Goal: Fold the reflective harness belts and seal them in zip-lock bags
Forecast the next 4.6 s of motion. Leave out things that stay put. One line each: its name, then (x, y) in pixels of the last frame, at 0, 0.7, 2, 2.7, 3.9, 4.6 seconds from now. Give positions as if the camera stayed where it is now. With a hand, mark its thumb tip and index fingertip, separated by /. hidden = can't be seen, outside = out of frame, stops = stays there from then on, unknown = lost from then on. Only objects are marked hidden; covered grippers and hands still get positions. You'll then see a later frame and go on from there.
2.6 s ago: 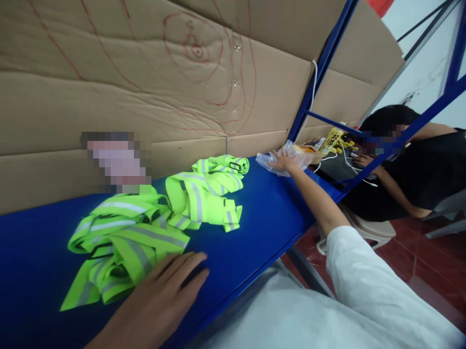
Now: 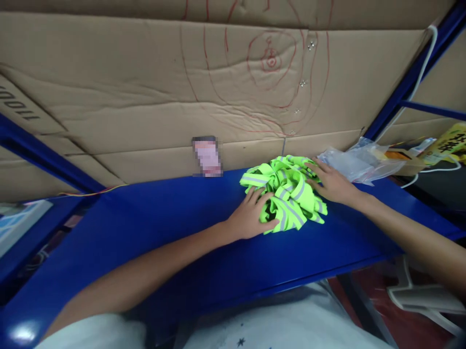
neon reflective harness belt: (285, 208) (294, 191) (248, 226) (269, 249) (273, 256) (269, 256)
pile of neon reflective harness belts: (288, 174) (296, 168) stops
left hand: (278, 223)/(272, 196) (260, 234)/(264, 214) (244, 229)/(245, 220) (242, 219)/(241, 211) (250, 231)/(249, 220) (249, 231)/(249, 218)
right hand: (307, 181)/(304, 164) (301, 195)/(298, 189) (293, 172)/(303, 183) (281, 232)/(270, 214) (264, 236)/(253, 209) (264, 240)/(254, 215)

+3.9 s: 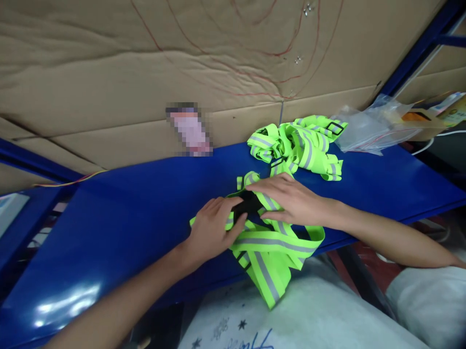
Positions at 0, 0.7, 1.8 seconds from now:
neon reflective harness belt: (269, 238) (265, 238) (259, 242)
left hand: (244, 213)/(242, 202) (242, 214)/(242, 201) (239, 214)/(235, 209)
right hand: (259, 218)/(246, 191) (260, 222)/(248, 196) (250, 224)/(240, 198)

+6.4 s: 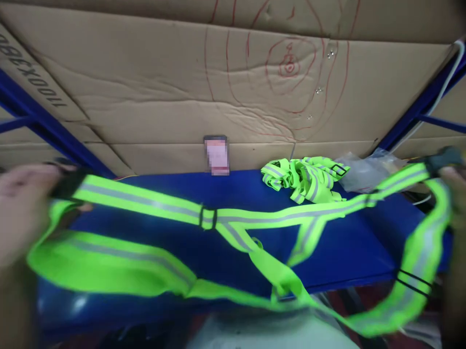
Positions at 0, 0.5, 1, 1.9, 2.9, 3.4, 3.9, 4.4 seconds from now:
neon reflective harness belt: (262, 238) (262, 212) (253, 221) (255, 218) (263, 225) (266, 224) (265, 231) (266, 236)
right hand: (424, 160)/(413, 161) (361, 176)/(369, 165) (257, 225)/(260, 225) (274, 220)/(273, 218) (277, 217)/(276, 219) (296, 207)/(301, 213) (297, 232)/(282, 224) (298, 247)/(268, 243)

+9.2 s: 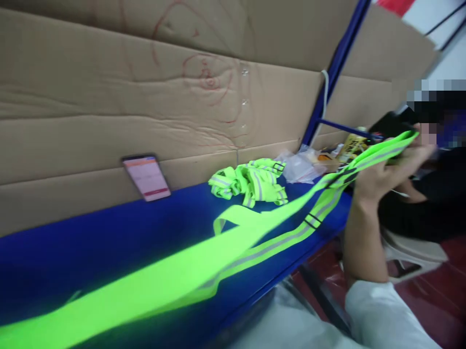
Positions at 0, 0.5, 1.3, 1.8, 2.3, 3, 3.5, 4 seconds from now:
neon reflective harness belt: hidden hidden (195, 229) (195, 226) (192, 217) (211, 214) (178, 204) (186, 216)

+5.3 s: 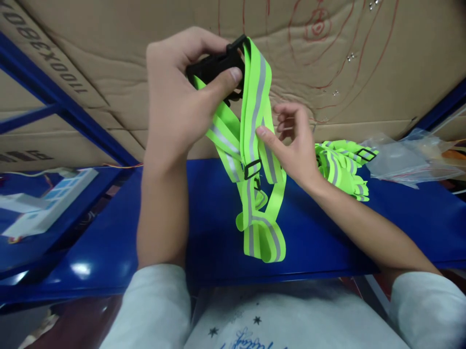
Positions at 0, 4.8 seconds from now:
neon reflective harness belt: (249, 155) (272, 221)
left hand: (237, 84)/(241, 60) (228, 164)/(225, 163)
right hand: (258, 127)/(269, 117) (255, 220)/(247, 213)

